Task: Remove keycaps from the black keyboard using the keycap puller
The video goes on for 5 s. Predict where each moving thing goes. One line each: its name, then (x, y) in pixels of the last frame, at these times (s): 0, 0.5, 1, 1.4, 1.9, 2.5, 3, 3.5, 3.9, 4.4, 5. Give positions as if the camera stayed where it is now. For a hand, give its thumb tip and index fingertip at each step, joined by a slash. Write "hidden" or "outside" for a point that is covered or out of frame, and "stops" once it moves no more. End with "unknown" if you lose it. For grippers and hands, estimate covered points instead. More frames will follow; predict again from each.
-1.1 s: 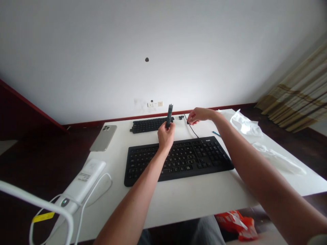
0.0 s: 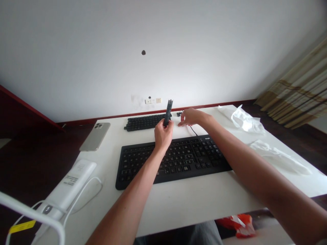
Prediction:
dark keycap puller: (168, 114) (168, 114) (168, 114) (168, 114) (169, 114) (170, 114) (170, 114) (170, 114) (170, 115) (172, 116) (189, 127)
black keycap: (181, 125) (181, 125) (180, 124) (179, 124) (180, 124) (183, 121) (183, 116) stops
left hand: (172, 121)/(171, 127) (172, 121)/(171, 126) (172, 121)/(172, 127) (172, 121)/(171, 128) (173, 121)/(172, 128) (173, 121)/(171, 128) (173, 121)/(171, 129) (173, 122)/(169, 129) (173, 122)/(170, 129) (176, 123)/(176, 126) (183, 133)/(183, 133)
right hand: (179, 126)/(183, 125) (184, 124)/(177, 123) (181, 125)/(179, 125) (182, 124)/(180, 124) (184, 123)/(180, 124) (187, 121)/(181, 121) (186, 118)/(182, 116) (186, 117)/(182, 115) (185, 117)/(181, 115) (178, 125)/(172, 121) (195, 122)/(188, 125)

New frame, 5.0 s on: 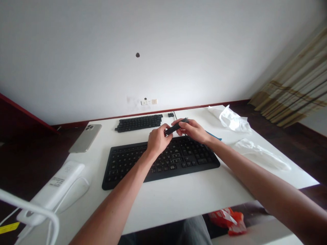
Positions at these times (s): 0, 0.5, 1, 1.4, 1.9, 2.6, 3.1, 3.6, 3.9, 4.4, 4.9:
dark keycap puller: (176, 127) (179, 126) (197, 124) (195, 126) (193, 128) (194, 127) (193, 128) (193, 128) (193, 128) (192, 130) (195, 132)
left hand: (170, 134)/(171, 133) (173, 135)/(174, 126) (171, 134)/(173, 126) (171, 134)/(174, 128) (171, 135)/(174, 129) (181, 143)/(182, 149) (181, 144)/(182, 149) (181, 145)/(183, 149) (181, 145)/(183, 149) (184, 148)/(183, 157) (179, 142)/(181, 145)
right hand: (180, 122)/(174, 126) (184, 120)/(179, 124) (197, 115)/(199, 117) (194, 117)/(199, 121) (191, 116)/(197, 123) (194, 113)/(200, 120) (191, 116)/(197, 121) (190, 116)/(197, 122) (191, 115)/(197, 122) (188, 118)/(195, 124) (189, 128)/(191, 136)

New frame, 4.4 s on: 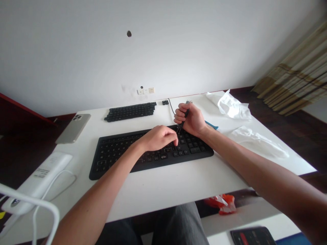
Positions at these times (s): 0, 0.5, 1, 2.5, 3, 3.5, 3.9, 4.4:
dark keycap puller: (185, 117) (187, 119) (187, 129) (203, 143) (201, 141) (205, 138) (185, 120) (146, 101)
left hand: (175, 137)/(175, 147) (171, 131)/(174, 134) (173, 137)/(176, 129) (186, 142)/(190, 135) (187, 143)/(187, 124) (189, 142)/(188, 133) (171, 124)/(178, 121) (145, 108)/(146, 113)
right hand: (180, 104)/(188, 111) (180, 114)/(183, 124) (174, 128)/(174, 130) (184, 132)/(187, 143) (187, 129)/(189, 134) (189, 126)/(192, 139) (172, 131)/(178, 128) (179, 150)/(177, 147)

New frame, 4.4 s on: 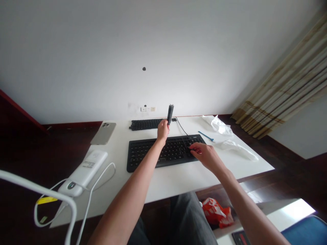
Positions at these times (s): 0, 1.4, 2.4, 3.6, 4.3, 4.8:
dark keycap puller: (170, 116) (163, 116) (166, 116) (176, 119) (192, 114) (215, 134)
black keycap: (190, 148) (175, 123) stops
left hand: (168, 121)/(169, 125) (163, 118)/(164, 123) (164, 118)/(166, 123) (171, 129)/(170, 118) (173, 128)/(170, 118) (188, 142)/(190, 141)
right hand: (192, 151)/(190, 150) (175, 125)/(175, 124) (179, 121)/(178, 121) (177, 115)/(173, 119) (187, 113)/(187, 117) (213, 132)/(208, 135)

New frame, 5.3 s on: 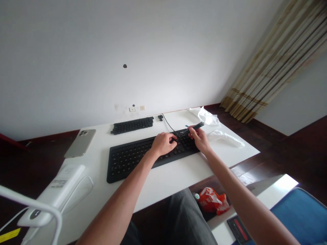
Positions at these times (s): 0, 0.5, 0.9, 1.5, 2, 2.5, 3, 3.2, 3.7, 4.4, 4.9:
dark keycap puller: (194, 129) (191, 130) (187, 133) (190, 136) (193, 134) (197, 136) (199, 135) (199, 134) (198, 130) stops
left hand: (174, 142)/(177, 140) (172, 141)/(176, 137) (172, 142)/(175, 141) (176, 142)/(175, 140) (177, 141)/(177, 140) (177, 138)/(176, 132) (180, 136)/(180, 129) (181, 136)/(179, 136) (180, 134)/(177, 137) (181, 135)/(177, 141) (176, 133)/(174, 133)
right hand: (190, 127)/(188, 130) (187, 130)/(184, 132) (178, 135)/(179, 137) (178, 134)/(185, 141) (179, 130)/(180, 137) (185, 129)/(180, 133) (188, 129)/(186, 134) (186, 129)/(187, 138) (189, 125)/(183, 131) (192, 123)/(184, 133) (189, 123)/(185, 129)

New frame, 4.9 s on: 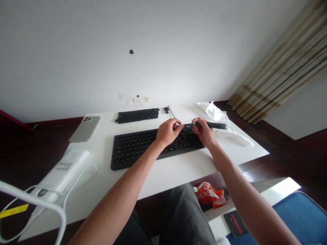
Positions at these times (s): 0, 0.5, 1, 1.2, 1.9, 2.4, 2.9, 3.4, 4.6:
dark keycap puller: (209, 125) (203, 125) (202, 125) (201, 126) (194, 119) (200, 122) (198, 124) (197, 123) (195, 121)
left hand: (183, 126)/(181, 127) (181, 133)/(183, 132) stops
right hand: (199, 117)/(193, 123) (192, 121)/(189, 128) (190, 122)/(189, 130) (190, 123)/(188, 130) (182, 123)/(185, 129) (188, 119)/(189, 126) (188, 120)/(188, 128) (186, 121)/(187, 128) (186, 120)/(185, 130)

